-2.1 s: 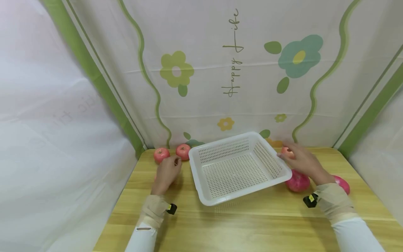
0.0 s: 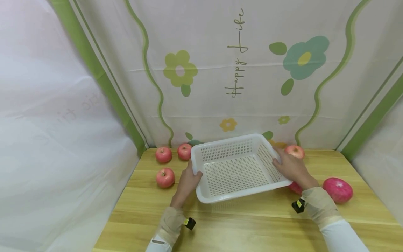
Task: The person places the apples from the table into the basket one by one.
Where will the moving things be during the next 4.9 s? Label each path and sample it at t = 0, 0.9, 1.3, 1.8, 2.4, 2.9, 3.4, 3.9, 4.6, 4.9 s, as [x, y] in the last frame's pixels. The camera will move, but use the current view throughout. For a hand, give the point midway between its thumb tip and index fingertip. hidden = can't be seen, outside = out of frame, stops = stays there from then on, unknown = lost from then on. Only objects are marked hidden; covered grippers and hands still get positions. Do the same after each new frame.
right hand: [275, 153] [276, 158] [278, 159] [278, 160] [277, 160] [285, 152] [290, 148] stops

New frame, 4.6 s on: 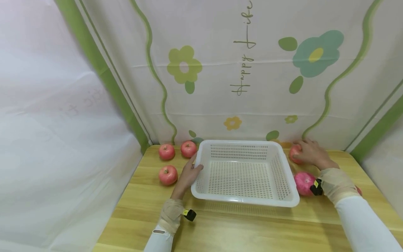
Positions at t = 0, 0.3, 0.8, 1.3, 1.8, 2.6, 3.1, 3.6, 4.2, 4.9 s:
red apple: [298, 153] [298, 154] [298, 153] [298, 154] [298, 153] [298, 153] [299, 152] [296, 151] [294, 149] [292, 148]

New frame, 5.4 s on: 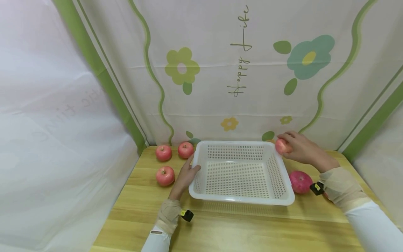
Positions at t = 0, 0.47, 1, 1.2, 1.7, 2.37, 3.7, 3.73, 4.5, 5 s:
red apple: [283, 146] [281, 145] [276, 145] [274, 145] [267, 145] [260, 146] [246, 149] [246, 149] [238, 150] [233, 150]
right hand: [282, 146] [279, 146] [275, 147] [272, 147] [266, 147] [257, 147] [243, 150] [243, 150] [235, 151] [231, 151]

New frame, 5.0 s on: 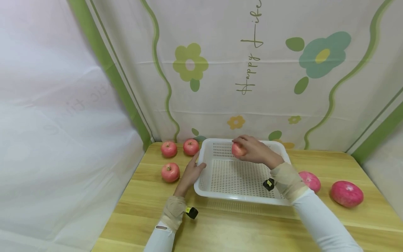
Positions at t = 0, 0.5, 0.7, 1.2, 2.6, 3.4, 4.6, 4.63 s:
red apple: [239, 149] [235, 150] [233, 150] [229, 151] [225, 155] [220, 159] [219, 162] [219, 162]
right hand: [237, 151] [231, 151] [229, 151] [226, 152] [221, 156] [217, 161] stops

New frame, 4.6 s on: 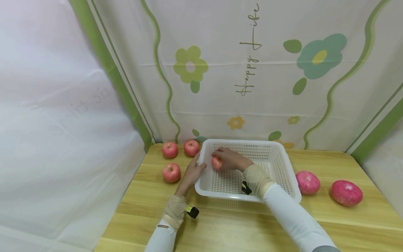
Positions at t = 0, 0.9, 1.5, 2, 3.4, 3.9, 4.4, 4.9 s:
right hand: [215, 163] [216, 163] [222, 160] [225, 160] [246, 161] [256, 160] [269, 162] [280, 165]

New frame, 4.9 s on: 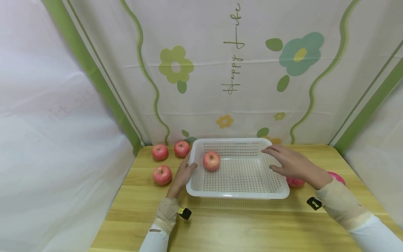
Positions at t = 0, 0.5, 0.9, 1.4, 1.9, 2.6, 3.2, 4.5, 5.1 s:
magenta oval fruit: [295, 179] [295, 179] [295, 179] [295, 179] [295, 176] [295, 175] hidden [293, 169] [294, 165]
right hand: [268, 161] [279, 164] [283, 166] [287, 173] [289, 177] [288, 177] unknown

